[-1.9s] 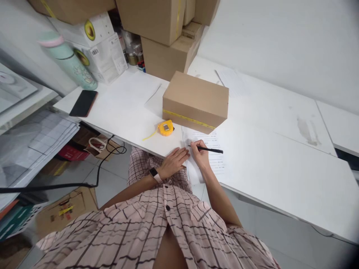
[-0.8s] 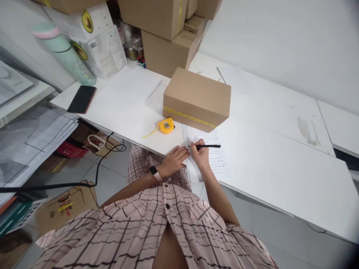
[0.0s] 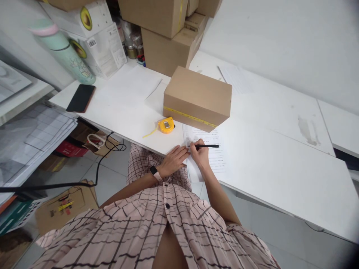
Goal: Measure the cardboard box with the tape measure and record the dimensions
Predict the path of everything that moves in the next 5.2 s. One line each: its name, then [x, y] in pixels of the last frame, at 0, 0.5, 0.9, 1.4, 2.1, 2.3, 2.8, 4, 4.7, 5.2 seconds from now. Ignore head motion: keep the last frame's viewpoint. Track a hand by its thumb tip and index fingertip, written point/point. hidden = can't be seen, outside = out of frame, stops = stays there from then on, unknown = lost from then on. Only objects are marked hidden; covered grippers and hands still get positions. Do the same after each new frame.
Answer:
yellow tape measure: [167, 126] [167, 126] [167, 126] [167, 126] [167, 126] [167, 126] [167, 126] [188, 132] [148, 58] [160, 67]
left hand: [185, 163]/[189, 154] [185, 163]/[189, 154] [184, 162]/[190, 154] [185, 163]/[190, 154] [185, 163]/[190, 154] [185, 163]/[190, 154] [185, 163]/[190, 155] [190, 138]/[195, 128] [150, 47]/[152, 52] [162, 56]/[164, 61]
right hand: [192, 143]/[195, 148] [192, 143]/[195, 148] [193, 143]/[196, 147] [194, 142]/[197, 147] [195, 143]/[197, 147] [194, 143]/[197, 147] [196, 142]/[198, 147] [204, 125]/[199, 130] [249, 85]/[244, 97] [226, 93]/[225, 101]

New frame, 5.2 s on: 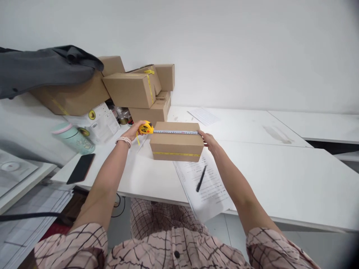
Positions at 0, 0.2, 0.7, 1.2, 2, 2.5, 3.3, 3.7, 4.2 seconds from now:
brown cardboard box with yellow tape: [177, 141] [177, 141] [177, 141] [177, 141] [179, 143] [180, 135] [177, 133] stops
yellow tape measure: [146, 129] [146, 129] [162, 158] [182, 174] [155, 157] [155, 143] [188, 184] [188, 185] [184, 189]
left hand: [146, 123]/[148, 124] [146, 123]/[148, 125] [163, 160]/[167, 147] [178, 167]/[187, 167] [158, 157]/[153, 150] [160, 146]/[155, 137] [193, 188]/[189, 175] [194, 188]/[189, 175] [188, 194]/[183, 177]
right hand: [197, 131]/[200, 135] [197, 131]/[200, 136] [199, 118]/[200, 125] [181, 119]/[184, 124] [207, 130]/[200, 129] [191, 116]/[192, 121] [183, 110]/[185, 117] stops

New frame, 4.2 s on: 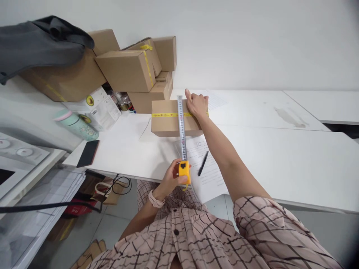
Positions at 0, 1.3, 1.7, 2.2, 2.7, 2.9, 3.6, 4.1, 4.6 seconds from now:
yellow tape measure: [184, 173] [179, 177] [180, 150] [178, 143] stops
black pen: [203, 164] [200, 163] [203, 155] [206, 155] [202, 163] [207, 155] [201, 156] [198, 157] [197, 158]
left hand: [187, 177]/[183, 162] [183, 187]/[178, 165] [181, 155]/[183, 143] [199, 182]/[195, 167] [189, 186]/[195, 173] [188, 185]/[195, 173] [188, 185]/[192, 171] stops
right hand: [185, 93]/[186, 99] [197, 162]/[196, 165] [197, 160]/[200, 162] [205, 164]/[204, 161] [210, 156]/[207, 159] [205, 156]/[205, 155] [188, 157]/[192, 160] [186, 159]/[191, 162] [186, 159]/[190, 162]

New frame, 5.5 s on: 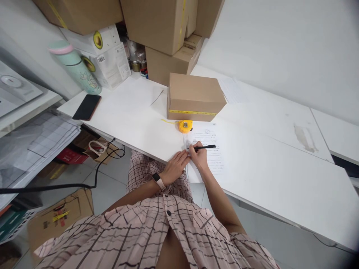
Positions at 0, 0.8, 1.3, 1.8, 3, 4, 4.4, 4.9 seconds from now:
yellow tape measure: [185, 126] [185, 126] [185, 126] [185, 126] [188, 126] [150, 76] [160, 79] [159, 84]
left hand: [182, 167]/[191, 158] [183, 168]/[191, 158] [183, 168]/[191, 158] [183, 168]/[191, 158] [190, 134]/[192, 121] [156, 68]/[152, 71] [166, 73]/[161, 74] [165, 74]/[162, 80]
right hand: [191, 146]/[194, 150] [192, 145]/[195, 149] [192, 145]/[195, 150] [193, 146]/[195, 150] [214, 145]/[211, 139] [225, 85]/[228, 88] [217, 87]/[215, 92] [216, 88]/[218, 94]

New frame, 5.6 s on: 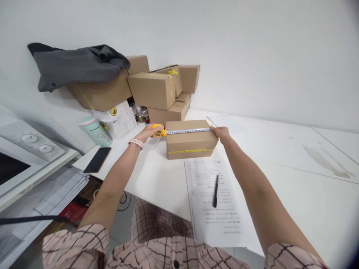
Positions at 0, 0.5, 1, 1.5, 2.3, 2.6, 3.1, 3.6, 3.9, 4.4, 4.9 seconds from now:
yellow tape measure: [159, 131] [200, 175] [201, 164] [193, 167] [161, 149] [164, 150] [193, 204] [200, 208] [201, 209] [198, 206] [189, 218]
left hand: [164, 128]/[162, 130] [202, 165]/[203, 169] [202, 152]/[205, 160] [194, 155]/[195, 159] [164, 141]/[163, 142] [167, 141]/[165, 141] [200, 199]/[196, 193] [207, 204]/[202, 199] [208, 206]/[202, 200] [206, 206]/[201, 198] [197, 221]/[194, 204]
right hand: [210, 127]/[213, 131] [189, 120]/[190, 122] unknown

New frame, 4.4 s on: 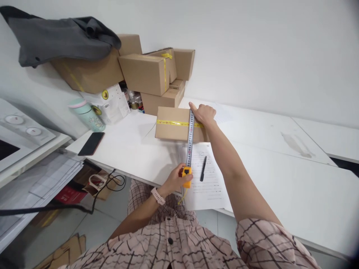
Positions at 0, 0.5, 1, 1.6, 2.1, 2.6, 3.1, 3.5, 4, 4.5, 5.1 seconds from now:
brown cardboard box with yellow tape: [182, 125] [183, 127] [179, 136] [181, 132] stops
yellow tape measure: [187, 176] [179, 185] [180, 198] [180, 210] [170, 177] [163, 159] [159, 159] stops
black pen: [203, 169] [203, 169] [203, 169] [203, 169] [204, 170] [205, 172] [202, 170] [198, 171] [199, 176] [198, 170] [197, 171]
left hand: [194, 176]/[190, 171] [186, 186]/[184, 176] [187, 201]/[184, 193] [187, 221]/[186, 201] [177, 184]/[168, 163] [167, 166]/[168, 157] [180, 195]/[189, 184] [180, 193]/[187, 181] stops
right hand: [190, 102]/[199, 111] [191, 106]/[198, 114] [193, 124]/[198, 126] [228, 139]/[219, 143] [201, 165]/[202, 168] [208, 166]/[205, 163] [197, 164]/[193, 169] [187, 166]/[188, 171] [186, 167]/[189, 170] [185, 168]/[188, 171] [186, 170]/[189, 173]

